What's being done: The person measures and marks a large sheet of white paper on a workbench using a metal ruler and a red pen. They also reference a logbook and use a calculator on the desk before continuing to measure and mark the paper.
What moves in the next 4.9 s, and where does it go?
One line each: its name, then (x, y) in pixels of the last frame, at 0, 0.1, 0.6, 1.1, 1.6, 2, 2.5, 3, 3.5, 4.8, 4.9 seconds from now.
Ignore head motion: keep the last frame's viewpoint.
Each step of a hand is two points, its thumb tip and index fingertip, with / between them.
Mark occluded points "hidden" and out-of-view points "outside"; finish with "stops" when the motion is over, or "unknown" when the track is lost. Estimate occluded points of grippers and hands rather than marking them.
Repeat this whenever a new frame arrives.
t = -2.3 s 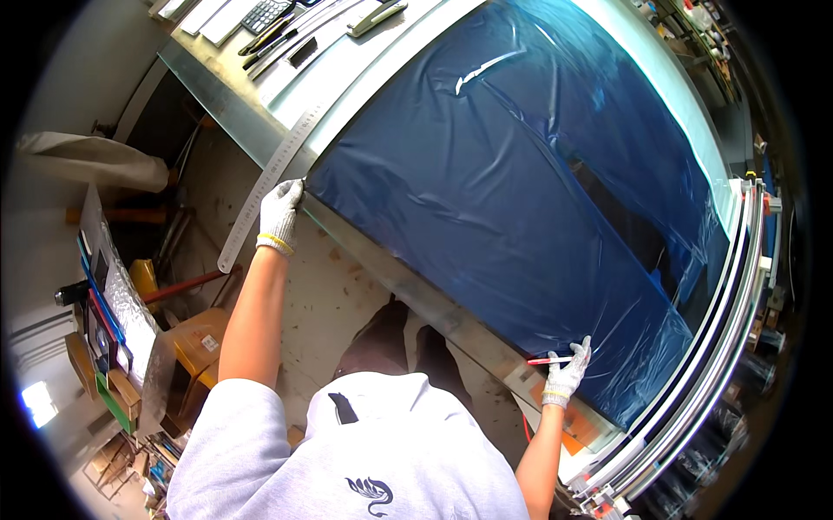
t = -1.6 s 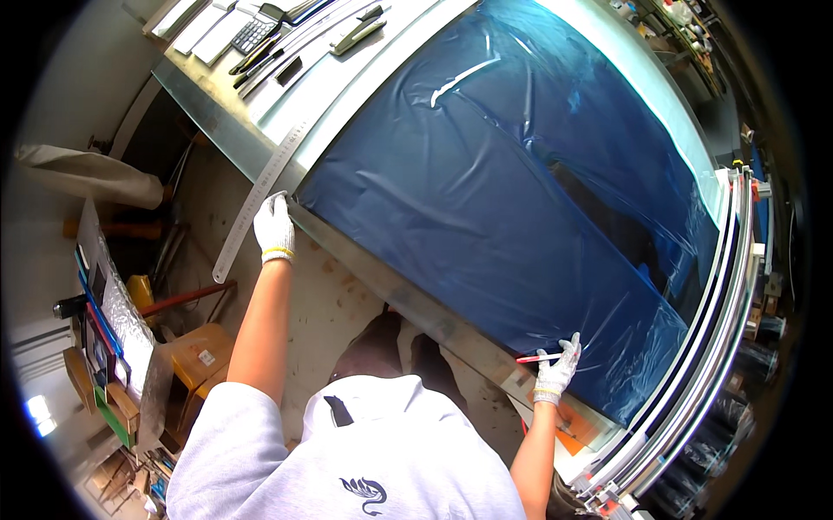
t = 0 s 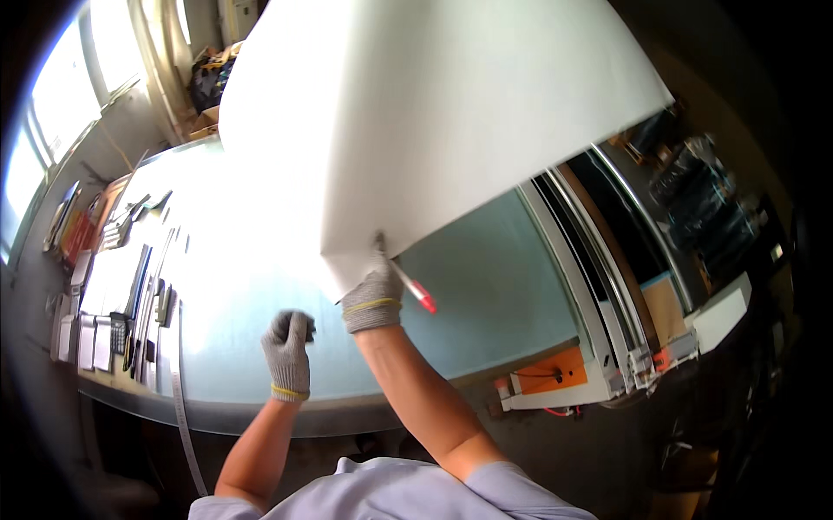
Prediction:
large white sheet with blue film backing: (416, 110) (408, 110) (373, 185) (390, 267) (366, 266) (358, 267) (374, 278) stops
long metal ruler: (178, 383) (178, 383) (178, 383) (178, 383) (178, 383) (178, 383) (140, 317) (126, 308) (257, 250) (294, 390) (295, 390)
red and white pen: (414, 289) (408, 284) (405, 320) (438, 391) (386, 420) (370, 427) (278, 388) (197, 346) (214, 247) (430, 383) (431, 383)
left hand: (299, 313)/(311, 322) (309, 344)/(324, 347) (213, 348)/(222, 334) (210, 392)/(215, 386) (205, 364)/(200, 359) (224, 403)/(222, 404) (209, 439)/(185, 427) (195, 427)/(185, 425) (263, 389)/(258, 372) (225, 411)/(204, 391) (225, 410)/(204, 391)
right hand: (379, 231)/(365, 230) (385, 225)/(361, 220) (399, 275)/(388, 269) (426, 375)/(423, 378) (384, 413)/(386, 382) (371, 415)/(376, 392) (303, 373)/(307, 359) (226, 339)/(226, 339) (253, 229)/(268, 211) (443, 391)/(427, 369) (443, 391)/(427, 370)

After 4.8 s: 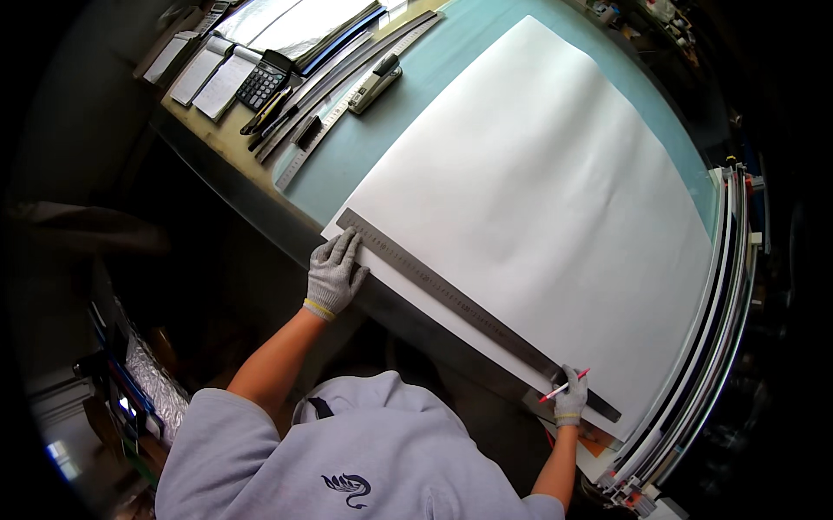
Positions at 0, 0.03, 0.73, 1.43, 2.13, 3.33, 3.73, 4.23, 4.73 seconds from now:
long metal ruler: (484, 321) (484, 322) (480, 321) (489, 329) (517, 342) stops
red and white pen: (564, 386) (564, 387) (558, 389) (540, 342) (585, 375) stops
left hand: (363, 269)/(356, 233) (363, 269)/(356, 233) (362, 269)/(354, 231) (372, 262)/(376, 237) (531, 228)/(518, 218) (431, 213)/(418, 216) (421, 205)/(410, 209) (423, 204)/(412, 207) (437, 219)/(425, 219)
right hand: (555, 391)/(565, 367) (555, 391)/(565, 367) (551, 391)/(561, 371) (550, 324)/(558, 311) (528, 268)/(529, 242) unknown

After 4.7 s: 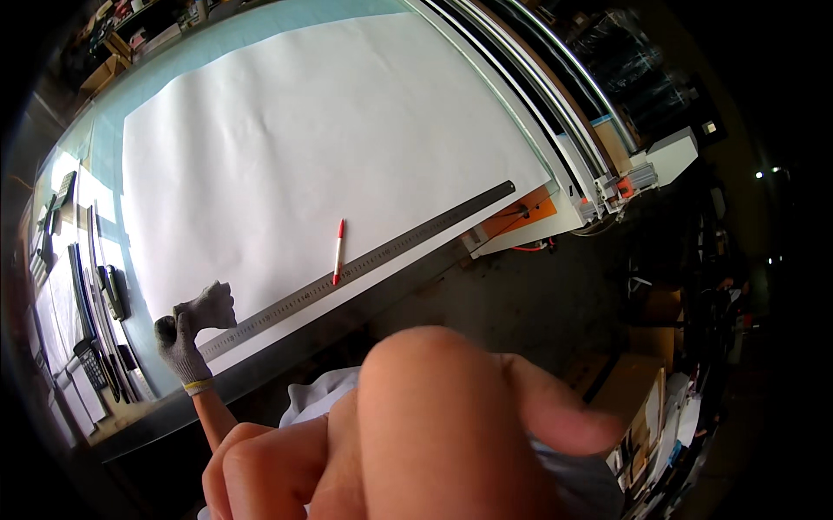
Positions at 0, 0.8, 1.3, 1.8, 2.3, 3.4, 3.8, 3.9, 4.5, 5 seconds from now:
left hand: (181, 314)/(179, 322) (269, 290)/(272, 265) (257, 251)/(243, 255) (281, 252)/(268, 253) (278, 272)/(272, 265) (297, 266)/(292, 258) (270, 248)/(273, 247) (284, 263)/(282, 256) (277, 265)/(274, 254) (293, 256)/(288, 259)
right hand: (566, 503)/outside (290, 280)/(277, 269) (272, 285)/(273, 263) (282, 239)/(290, 220) (284, 249)/(250, 251) (209, 217)/(206, 203) (236, 208)/(234, 207) (243, 210)/(236, 219) (272, 256)/(275, 246) (279, 271)/(282, 249)

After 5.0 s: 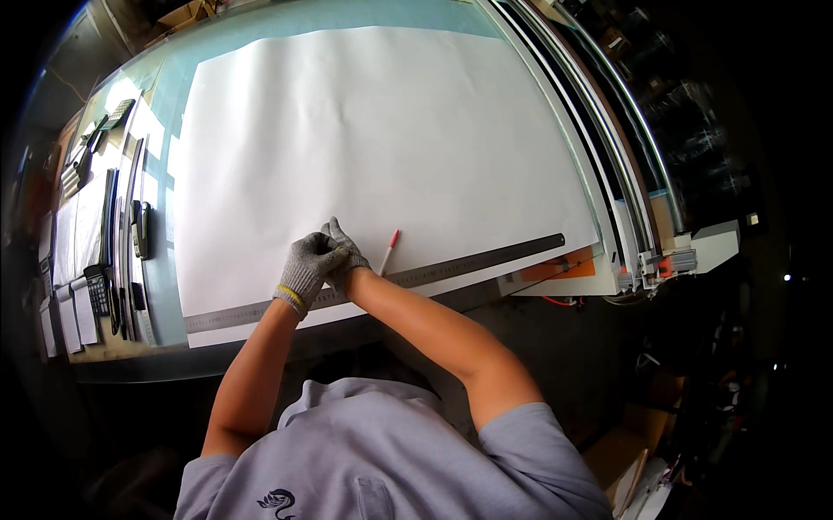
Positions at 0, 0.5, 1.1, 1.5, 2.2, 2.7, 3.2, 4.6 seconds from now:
long metal ruler: (388, 282) (388, 282) (379, 283) (329, 296) (319, 301) stops
red and white pen: (388, 255) (380, 258) (395, 290) (378, 302) (396, 305) (399, 304) (397, 305) (364, 317)
left hand: (345, 253)/(338, 254) (238, 326)/(228, 313) (233, 328)/(219, 307) (234, 334)/(215, 313) (239, 344)/(221, 326) (236, 343)/(220, 327) (236, 343)/(217, 325) (246, 338)/(219, 324)
right hand: (322, 260)/(331, 240) (397, 252)/(391, 244) (389, 293)/(397, 278) (392, 295)/(404, 278) (411, 291)/(416, 269) (413, 290)/(417, 269) (411, 290)/(416, 270) (393, 293)/(392, 278)

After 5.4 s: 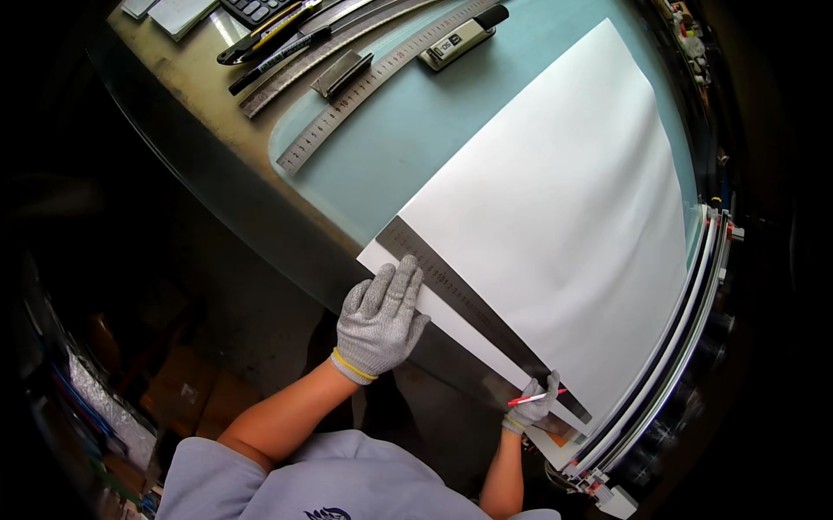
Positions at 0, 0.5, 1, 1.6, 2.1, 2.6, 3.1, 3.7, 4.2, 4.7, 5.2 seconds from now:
long metal ruler: (501, 337) (521, 354) (550, 389) stops
red and white pen: (536, 396) (531, 419) (558, 455) (585, 423) stops
left hand: (421, 315)/(415, 273) (436, 320)/(450, 287) (543, 417)/(571, 406) (552, 418)/(573, 404) stops
right hand: (533, 382)/(549, 376) (538, 406)/(547, 391) (559, 444)/(562, 442) (585, 411)/(587, 412) (584, 412)/(588, 414) (584, 412)/(587, 414) (583, 412)/(586, 413) (585, 411)/(587, 414) (584, 411)/(587, 413) (585, 410)/(587, 413) (590, 410)/(594, 405)

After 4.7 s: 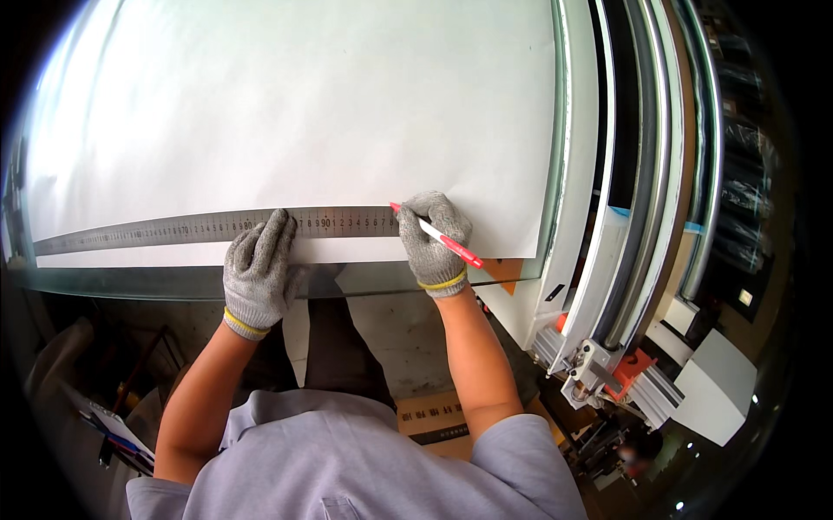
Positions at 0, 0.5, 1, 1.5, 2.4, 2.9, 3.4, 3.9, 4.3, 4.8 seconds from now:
red and white pen: (436, 235) (453, 232) (441, 219) (319, 322) (45, 278) hidden (24, 161) hidden hidden (23, 166)
right hand: (401, 207)/(410, 211) (423, 198)/(425, 181) (426, 186)/(423, 171) (309, 297)/(316, 302) (41, 272)/(41, 270) unknown

